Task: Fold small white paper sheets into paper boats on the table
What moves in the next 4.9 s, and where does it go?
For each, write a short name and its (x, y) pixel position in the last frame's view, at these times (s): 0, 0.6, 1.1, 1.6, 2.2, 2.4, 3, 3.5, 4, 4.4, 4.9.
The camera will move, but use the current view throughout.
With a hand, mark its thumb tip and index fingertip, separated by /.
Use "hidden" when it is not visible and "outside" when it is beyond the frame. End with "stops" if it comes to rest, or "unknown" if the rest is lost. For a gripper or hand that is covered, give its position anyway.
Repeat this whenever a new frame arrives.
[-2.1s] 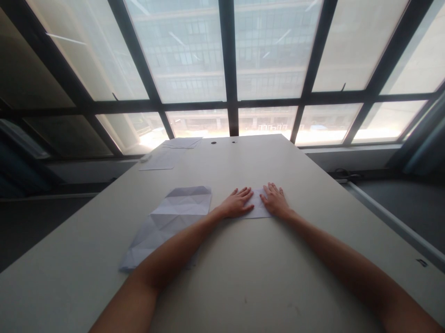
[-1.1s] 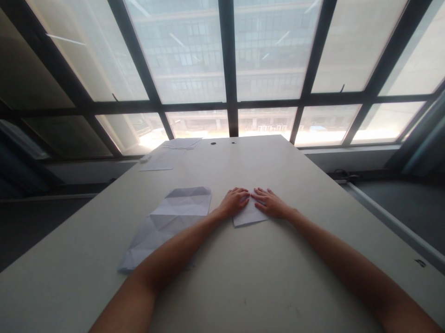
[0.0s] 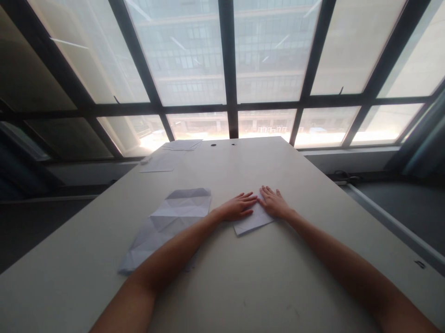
small folded white paper sheet: (252, 212) (253, 211) (253, 205) (252, 205) (254, 204) (251, 205) (250, 205) (249, 207) (249, 207) (249, 204) (251, 196)
left hand: (253, 212)/(261, 202) (254, 212)/(264, 205) (248, 203)/(254, 195) (246, 199)/(250, 197) (246, 199)/(248, 192) (244, 199)/(247, 190) (242, 196)/(238, 186) (241, 198)/(241, 192) (242, 197)/(244, 188) (246, 192)/(247, 191) (243, 189)/(241, 184)
right hand: (258, 199)/(259, 189) (258, 202)/(252, 192) (248, 209)/(252, 196) (254, 205)/(255, 193) (258, 200)/(256, 193) (256, 202)/(253, 194) (254, 204)/(252, 194) (254, 203)/(252, 195) (254, 203)/(252, 194) (256, 197)/(256, 189) (261, 188)/(262, 184)

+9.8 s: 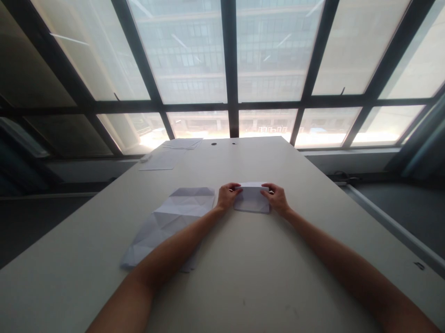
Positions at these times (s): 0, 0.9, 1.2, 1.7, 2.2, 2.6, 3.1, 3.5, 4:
left hand: (244, 189)/(241, 186) (252, 203)/(256, 194) (255, 210)/(259, 197) (257, 208)/(258, 194) stops
right hand: (261, 190)/(261, 186) (263, 193)/(262, 187) (262, 196)/(262, 189) (253, 202)/(251, 191) (253, 201)/(253, 192) unknown

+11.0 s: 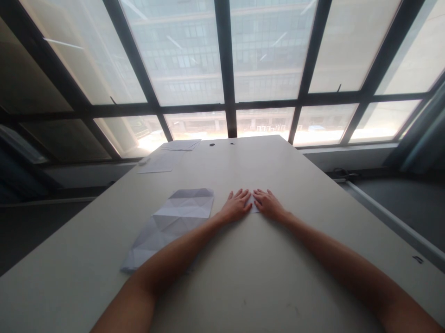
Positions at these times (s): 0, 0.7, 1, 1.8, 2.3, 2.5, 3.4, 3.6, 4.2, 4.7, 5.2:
small folded white paper sheet: (252, 203) (253, 202) (252, 204) (247, 201) (248, 199) (248, 198) (255, 194) (255, 194) (252, 196) (255, 198) (256, 199)
left hand: (252, 204)/(253, 193) (252, 204)/(253, 193) (252, 204)/(254, 193) (243, 196)/(240, 188) (243, 194)/(243, 191) (242, 190)/(244, 188) (248, 202)/(252, 195) (248, 202)/(252, 195) (251, 205)/(255, 194) (251, 205)/(256, 198) (251, 205)/(254, 195)
right hand: (255, 202)/(251, 193) (258, 199)/(256, 190) (253, 204)/(249, 193) (253, 205)/(248, 201) (250, 208)/(249, 199) (253, 201)/(253, 202) (269, 185)/(268, 191) (267, 189)/(269, 180) (254, 201)/(253, 191) (266, 192)/(267, 185) (266, 192)/(264, 181)

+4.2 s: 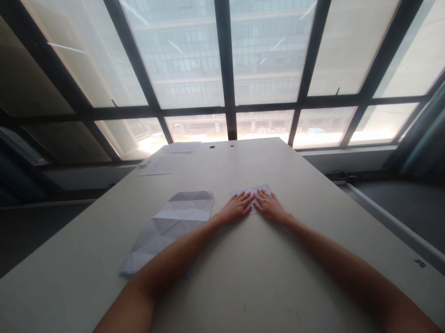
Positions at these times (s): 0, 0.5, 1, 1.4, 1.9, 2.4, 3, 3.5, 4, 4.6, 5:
small folded white paper sheet: (252, 199) (255, 200) (256, 202) (253, 204) (251, 205) (252, 205) (253, 205) (252, 205) (254, 208) (250, 210) (249, 210)
right hand: (254, 203)/(254, 194) (266, 194)/(267, 187) (266, 195)/(264, 184) (261, 198)/(253, 193) (255, 204)/(251, 205) (256, 203)/(250, 196) (258, 201)/(257, 196) (258, 201)/(255, 194) (263, 199)/(260, 201) (254, 206)/(249, 197) (253, 205)/(250, 195)

